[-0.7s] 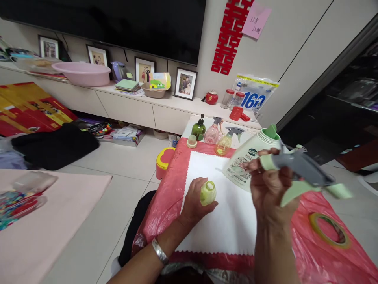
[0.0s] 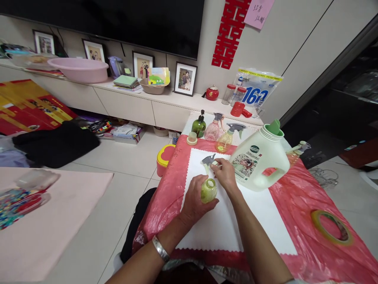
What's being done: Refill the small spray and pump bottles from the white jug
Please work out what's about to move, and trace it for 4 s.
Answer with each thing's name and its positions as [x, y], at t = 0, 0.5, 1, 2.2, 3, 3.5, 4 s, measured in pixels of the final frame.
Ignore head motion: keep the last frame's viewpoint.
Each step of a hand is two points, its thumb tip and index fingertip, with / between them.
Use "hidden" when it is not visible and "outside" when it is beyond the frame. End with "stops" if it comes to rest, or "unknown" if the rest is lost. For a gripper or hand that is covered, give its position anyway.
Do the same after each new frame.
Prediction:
large white jug with green spout: [260, 159] [260, 159] [255, 160] [299, 220] [281, 210] stops
right hand: [212, 162]/[216, 161] [262, 165]/[265, 156] [270, 167]/[273, 165] [329, 215]/[321, 201] [302, 204]/[293, 190] [300, 202]/[294, 186] [299, 201]/[291, 185]

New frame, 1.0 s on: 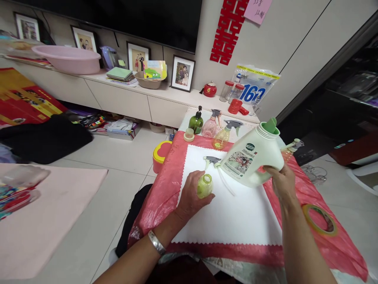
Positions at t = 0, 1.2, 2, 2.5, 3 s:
large white jug with green spout: [251, 157] [291, 213] [274, 204] stops
right hand: [265, 164]/[267, 162] [318, 208]/[311, 195] [294, 199]/[286, 185] [292, 197]/[287, 181] [291, 196]/[284, 180]

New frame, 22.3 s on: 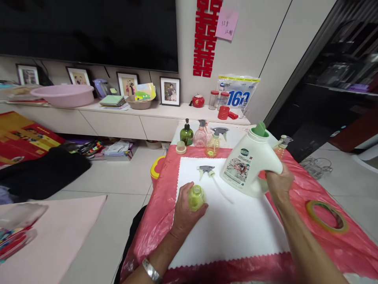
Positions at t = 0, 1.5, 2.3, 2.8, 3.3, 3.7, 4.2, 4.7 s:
small yellow-green spray bottle body: [196, 198] [198, 198] [196, 198] [195, 199] [196, 199] [195, 200] [194, 199] [194, 207]
grey and pale green trigger spray head with tube: [207, 170] [244, 155] [208, 170] [201, 184] [213, 183] [206, 187] [202, 186] [201, 189]
large white jug with green spout: [251, 163] [253, 171] stops
left hand: [203, 202]/[192, 184] [197, 200]/[193, 185] [201, 201]/[197, 184] [202, 202]/[196, 184] [203, 203]/[196, 185] [204, 203]/[197, 185] [201, 200]/[197, 183] [191, 192]/[196, 184]
right hand: [265, 166]/[267, 163] [233, 160]/[233, 165] [203, 178]/[200, 172] [199, 191]/[194, 185] [204, 187]/[201, 175] [202, 193]/[197, 186] stops

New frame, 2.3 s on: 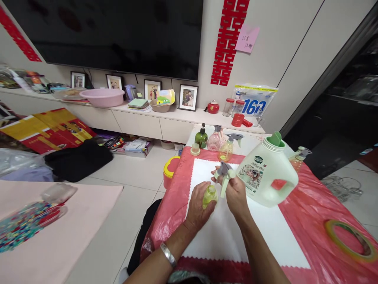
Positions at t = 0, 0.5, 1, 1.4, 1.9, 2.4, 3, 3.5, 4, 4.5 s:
small yellow-green spray bottle body: [209, 196] [208, 197] [209, 197] [208, 198] [207, 198] [208, 203] stops
grey and pale green trigger spray head with tube: [224, 171] [215, 183] [227, 184] [220, 187] [216, 186] [214, 188] [214, 189] [212, 188] [210, 184] [210, 185]
left hand: [214, 200]/[210, 184] [214, 200]/[209, 184] [215, 202]/[209, 184] [217, 202]/[210, 184] [213, 199]/[210, 183] [206, 190]/[210, 183] [208, 187]/[210, 186] [210, 194]/[209, 188] [206, 188]/[206, 185] [207, 189]/[210, 184]
right hand: [218, 177]/[215, 173] [213, 190]/[208, 184] [218, 187]/[215, 176] [216, 191]/[211, 185] [216, 192]/[208, 185] [214, 193]/[210, 185] [215, 192]/[211, 185] [212, 192]/[210, 186] [212, 193]/[211, 186] [213, 193]/[208, 189]

